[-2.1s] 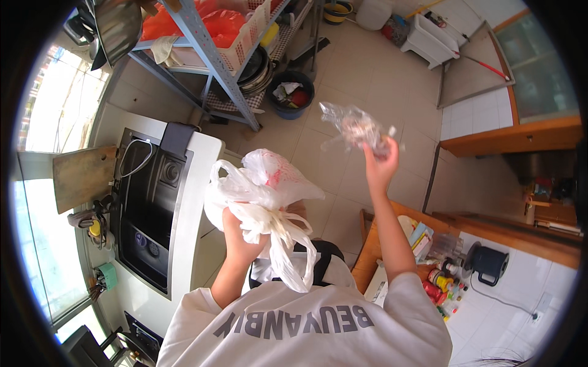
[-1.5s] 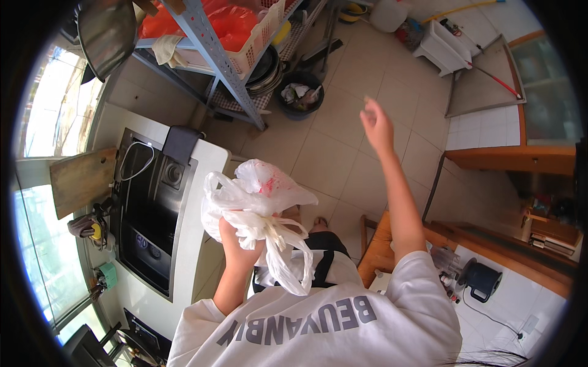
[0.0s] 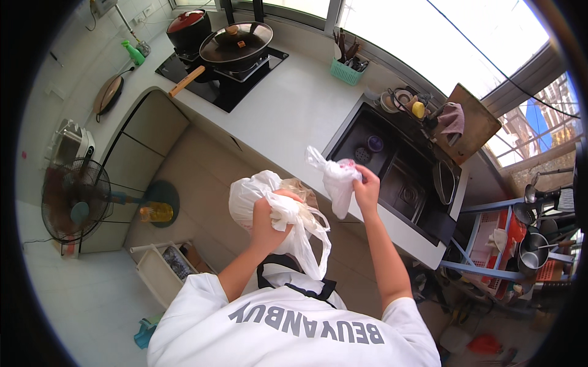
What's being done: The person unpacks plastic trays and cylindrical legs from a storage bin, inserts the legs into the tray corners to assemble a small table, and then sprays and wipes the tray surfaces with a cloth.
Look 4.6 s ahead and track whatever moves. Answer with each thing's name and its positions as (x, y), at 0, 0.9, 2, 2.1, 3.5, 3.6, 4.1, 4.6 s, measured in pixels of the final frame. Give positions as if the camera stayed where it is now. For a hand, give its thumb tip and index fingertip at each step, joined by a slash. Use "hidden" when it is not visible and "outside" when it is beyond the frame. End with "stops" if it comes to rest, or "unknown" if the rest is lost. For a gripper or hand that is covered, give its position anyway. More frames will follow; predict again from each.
small white plastic bag with red print: (338, 180) (322, 66) hidden hidden hidden hidden hidden hidden
large white plastic shopping bag: (271, 209) (288, 100) (277, 130) (277, 130) hidden hidden hidden hidden
beige tiered plastic tray rack: (168, 270) (168, 270) (168, 270) (168, 270) (168, 270) (168, 270) (162, 301) (169, 288)
beige cylindrical plastic leg: hidden hidden (194, 307) (194, 307) (194, 307) (194, 307) (201, 300) (206, 296)
left hand: (296, 217)/(298, 205) (283, 72)/(275, 65) (238, 241)/(243, 192) (273, 307)/(210, 237) (193, 339)/(188, 322) (200, 338)/(199, 322) (202, 308)/(209, 306) (208, 296)/(212, 297)
right hand: (354, 178)/(352, 166) (372, 226)/(375, 218) (255, 202)/(244, 171) (248, 191)/(236, 192) (167, 302)/(175, 291) (177, 303)/(189, 293) (200, 302)/(202, 304) (206, 301)/(206, 302)

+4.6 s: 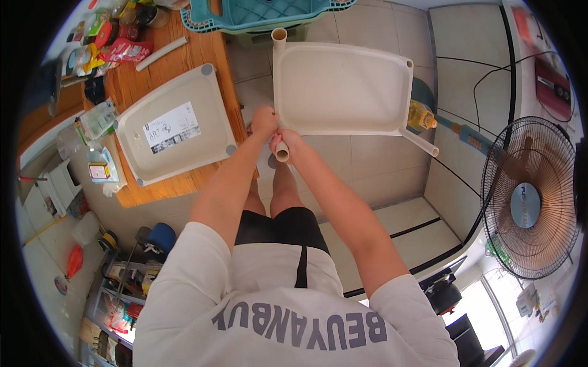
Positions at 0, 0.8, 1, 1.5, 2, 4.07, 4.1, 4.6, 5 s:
beige tiered plastic tray rack: (343, 90) (345, 91) (345, 92) (343, 93) (345, 96) (346, 99) (345, 100) (348, 101) (335, 103)
beige cylindrical plastic leg: (279, 41) (279, 41) (279, 41) (279, 41) (279, 41) (270, 92) (270, 95) (270, 95) (277, 57)
left hand: (278, 116)/(273, 117) (291, 116)/(282, 116) (292, 106)/(290, 113) (286, 99)/(281, 110) (290, 103)/(284, 111) (283, 98)/(276, 94) (281, 99)/(275, 95) (291, 104)/(278, 95) (272, 98)/(268, 98)
right hand: (274, 129)/(274, 130) (281, 131)/(283, 133) (287, 127)/(289, 134) (275, 129)/(278, 134) (281, 133)/(286, 139) (266, 83)/(264, 86) (266, 87)/(263, 89) (266, 87)/(265, 92) (373, 113)/(378, 103)

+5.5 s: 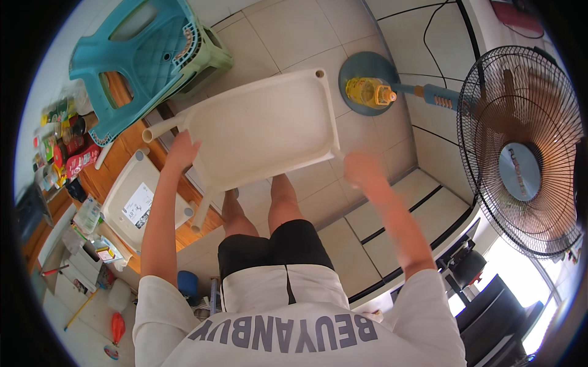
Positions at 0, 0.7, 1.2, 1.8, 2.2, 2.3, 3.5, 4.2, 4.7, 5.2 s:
beige tiered plastic tray rack: (261, 131) (258, 140) (256, 141) (258, 138) (258, 141) (258, 140) (259, 142) (236, 151) (236, 151) (251, 144)
beige cylindrical plastic leg: (349, 167) (344, 187) (334, 193) (345, 188) (346, 185) (345, 185) (343, 188) (115, 223) (113, 157) (113, 156)
left hand: (198, 142)/(192, 130) (316, 176)/(322, 137) (317, 179)/(318, 138) (318, 176)/(321, 136) (319, 178)/(322, 138) (318, 177)/(322, 138) (332, 165)/(319, 136) (111, 226)/(116, 218) (105, 175)/(113, 173) (212, 162)/(199, 152)
right hand: (351, 172)/(351, 171) (330, 170)/(327, 171) (319, 177)/(323, 180) (333, 169)/(336, 173) (333, 179)/(333, 181) (330, 180)/(332, 182) (343, 190)/(340, 185) (235, 218)/(230, 215) (235, 222)/(236, 214) (212, 196)/(212, 202)

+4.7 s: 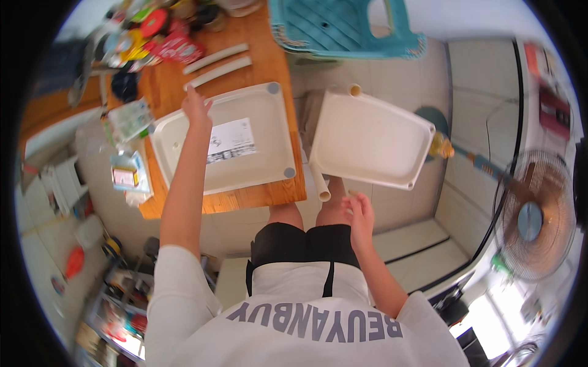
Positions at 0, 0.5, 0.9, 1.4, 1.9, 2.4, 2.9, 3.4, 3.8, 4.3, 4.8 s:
beige tiered plastic tray rack: (372, 139) (374, 140) (379, 152) (382, 157) (386, 174) (392, 173) (391, 170) (395, 171) (393, 174) (392, 170) (395, 168)
beige cylindrical plastic leg: (352, 91) (352, 91) (352, 91) (352, 91) (352, 91) (374, 149) (369, 153) (376, 147) (373, 158) (363, 153) (367, 152)
beige cylindrical plastic leg: (320, 182) (318, 187) (334, 208) (339, 208) (342, 219) (348, 218) stops
left hand: (192, 85)/(198, 90) (323, 138)/(309, 123) (326, 158)/(318, 155) (328, 159)/(320, 152) (333, 172)/(328, 163) (346, 156)/(340, 150) (345, 155)/(338, 155) (357, 135)/(359, 141) (356, 147)/(352, 148) (352, 146)/(346, 147) (347, 136)/(347, 144)
right hand: (354, 199)/(351, 193) (314, 169)/(313, 174) (319, 193)/(324, 198) (325, 193)/(330, 202) (324, 207)/(328, 212) (358, 137)/(348, 143) (344, 142)/(344, 146) (360, 144)/(366, 137) (357, 144)/(365, 144) stops

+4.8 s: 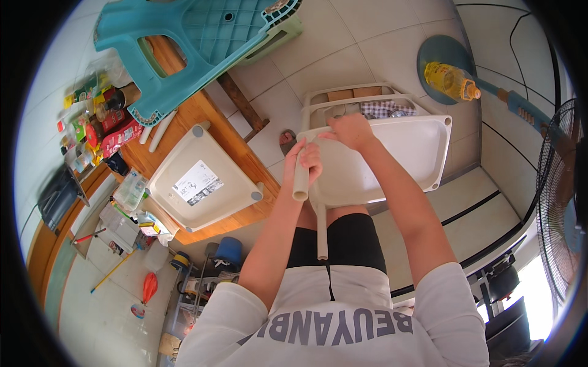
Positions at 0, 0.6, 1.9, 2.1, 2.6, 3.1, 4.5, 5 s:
beige cylindrical plastic leg: (301, 174) (314, 171) (325, 184) (326, 190) (330, 177) (317, 184) (161, 137) (161, 137)
beige cylindrical plastic leg: (322, 234) (322, 234) (322, 234) (322, 234) (322, 234) (322, 234) (322, 234) (333, 243)
left hand: (303, 138)/(304, 149) (314, 138)/(306, 148) (315, 136)/(321, 139) (316, 138)/(319, 140) (315, 136)/(319, 139) (314, 132)/(320, 137) (289, 169)/(270, 152) (324, 181)/(321, 180)
right hand: (321, 139)/(337, 130) (322, 138)/(339, 129) (299, 163)/(306, 166) (301, 171)/(305, 175) (309, 157)/(306, 165) (312, 192)/(317, 183) (343, 221)/(340, 221) (326, 223)/(330, 227)

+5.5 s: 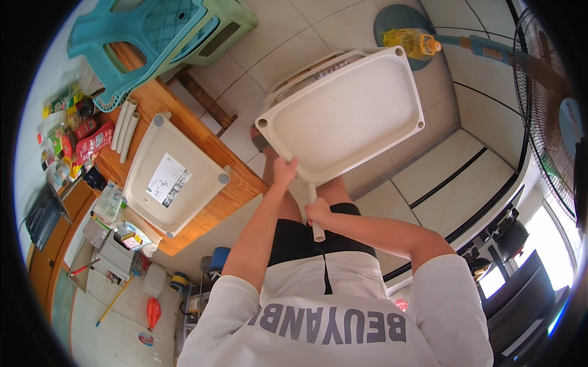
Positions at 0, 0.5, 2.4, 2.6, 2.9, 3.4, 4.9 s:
beige tiered plastic tray rack: (342, 115) (341, 114) (343, 100) stops
left hand: (295, 159)/(292, 157) (294, 158)/(293, 160) (223, 187)/(232, 194) (313, 246)/(340, 251) (406, 355)/(422, 327) outside/(436, 362) (423, 136)/(408, 118)
right hand: (304, 205)/(308, 211) (309, 189)/(309, 193) (293, 249)/(298, 231) (303, 302)/(316, 288) (409, 359)/(433, 335) outside/(447, 355) (520, 212)/(519, 223)

